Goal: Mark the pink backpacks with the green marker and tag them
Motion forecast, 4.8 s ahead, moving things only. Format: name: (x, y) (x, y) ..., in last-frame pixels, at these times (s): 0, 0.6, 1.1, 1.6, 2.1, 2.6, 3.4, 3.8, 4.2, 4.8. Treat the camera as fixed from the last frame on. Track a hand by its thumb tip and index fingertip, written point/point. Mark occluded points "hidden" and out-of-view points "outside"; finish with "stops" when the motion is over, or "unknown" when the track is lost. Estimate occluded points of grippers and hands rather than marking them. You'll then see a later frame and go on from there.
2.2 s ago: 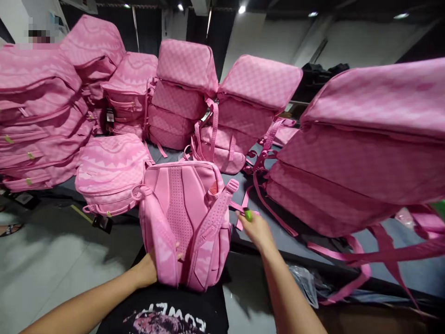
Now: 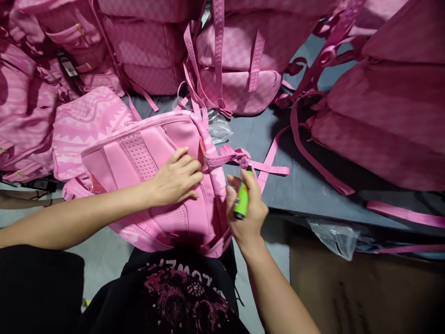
pink patterned backpack: (159, 181) (149, 181) (150, 180) (154, 185) (138, 220) (197, 248) (197, 223) (198, 219) (192, 216) (191, 211)
green marker: (242, 197) (234, 196) (231, 195) (232, 196) (234, 264) (214, 220) (200, 212) (209, 199) (206, 177) (197, 178)
left hand: (203, 195)/(194, 177) (197, 190)/(194, 186) (198, 189)/(195, 185) (198, 192)/(194, 184) (173, 205)/(159, 198) (172, 190)/(178, 182) (185, 184)/(202, 150) (189, 177)/(200, 145) (190, 175)/(198, 143) (194, 174)/(205, 142)
right hand: (226, 188)/(236, 170) (211, 185)/(211, 188) (210, 184)/(209, 187) (211, 184)/(209, 188) (205, 228)/(212, 215) (196, 200)/(182, 191) (191, 203)/(185, 193) (199, 197)/(198, 178) (194, 176)/(200, 156) (187, 185)/(184, 181)

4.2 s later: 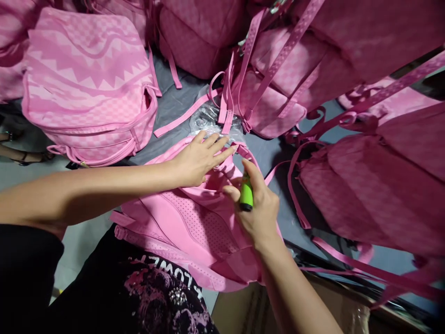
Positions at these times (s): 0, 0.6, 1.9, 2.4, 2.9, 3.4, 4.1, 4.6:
pink patterned backpack: (202, 218) (203, 213) (202, 210) (201, 209) (199, 210) (198, 210) (216, 224) (222, 225)
green marker: (246, 190) (235, 188) (228, 197) (221, 195) (223, 196) (222, 195) (208, 194) (212, 194)
left hand: (210, 176)/(237, 148) (216, 176)/(248, 151) (214, 169)/(238, 147) (215, 166)/(237, 147) (211, 168)/(236, 148) (213, 166)/(236, 148) (185, 170)/(225, 144) (179, 166)/(213, 131)
right hand: (231, 184)/(245, 165) (220, 191)/(214, 184) (215, 194)/(208, 190) (215, 194)/(209, 189) (214, 194)/(209, 189) (211, 192)/(208, 186) (198, 191)/(196, 182) (202, 191)/(200, 181)

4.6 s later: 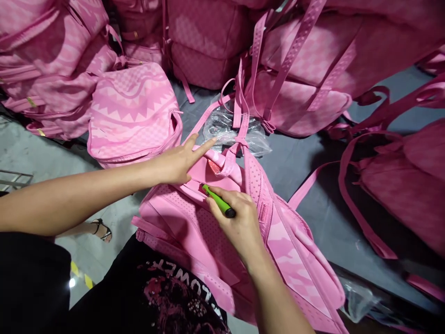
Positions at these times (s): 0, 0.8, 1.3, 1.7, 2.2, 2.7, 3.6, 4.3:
pink patterned backpack: (233, 237) (219, 227) (212, 224) (211, 222) (212, 230) (213, 206) (206, 240) (199, 227)
green marker: (218, 200) (206, 193) (215, 194) (213, 195) (221, 194) (227, 192) (234, 190) (224, 194)
black tag: hidden hidden hidden hidden hidden (229, 149) (212, 180) (202, 185)
left hand: (187, 174)/(216, 138) (189, 173)/(212, 140) (188, 171)/(212, 141) (188, 172)/(212, 141) (183, 172)/(207, 144) (181, 172)/(206, 146) (185, 175)/(207, 138) (175, 192)/(181, 190)
right hand: (207, 197)/(205, 187) (199, 190)/(200, 184) (204, 195)/(201, 184) (204, 194)/(201, 184) (219, 188)/(211, 184) (241, 152)/(236, 150) (231, 192)/(216, 184) (222, 194)/(208, 189)

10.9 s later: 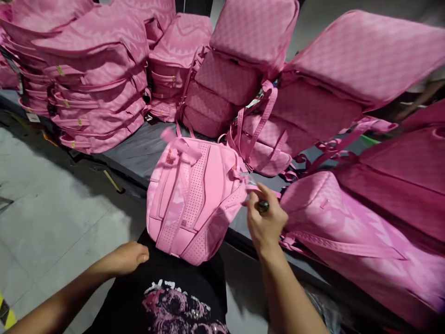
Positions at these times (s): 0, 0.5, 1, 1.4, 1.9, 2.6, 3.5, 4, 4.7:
pink patterned backpack: (195, 199) (191, 202) (195, 194) (193, 189) (189, 188) (190, 183) (187, 192) (207, 188) (226, 231)
green marker: (262, 205) (245, 211) (234, 209) (233, 210) (241, 204) (238, 202) (231, 195) (260, 221) (231, 219)
right hand: (249, 194)/(252, 184) (236, 209)/(242, 202) (225, 213)/(234, 204) (225, 212)/(233, 204) (235, 197)/(235, 199) (226, 193)/(226, 195) (221, 189)/(221, 194) (240, 210)/(253, 196) (221, 211)/(221, 201)

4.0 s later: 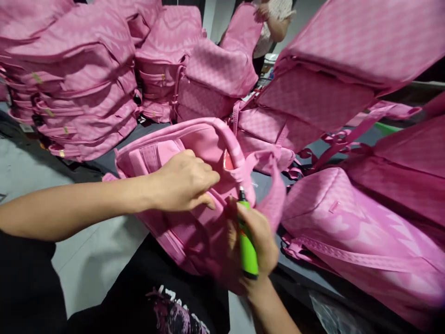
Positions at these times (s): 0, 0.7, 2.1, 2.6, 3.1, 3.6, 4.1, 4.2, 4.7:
pink patterned backpack: (188, 199) (217, 243) (211, 225) (209, 222) (207, 222) (214, 224) stops
green marker: (247, 239) (219, 232) (226, 208) (222, 206) (219, 205) (205, 200) (209, 201) (210, 201) (203, 198)
left hand: (216, 205)/(201, 191) (199, 187)/(211, 176) (211, 196)/(233, 179) (211, 191)/(231, 178) (210, 191)/(230, 178) (188, 194)/(208, 165) (186, 187)/(211, 170) stops
right hand: (226, 224)/(236, 209) (210, 222)/(208, 210) (220, 207)/(214, 204) (215, 205)/(209, 202) (214, 205)/(208, 203) (199, 200)/(194, 192) (203, 200)/(198, 193) (201, 199)/(197, 193) (195, 196)/(191, 189)

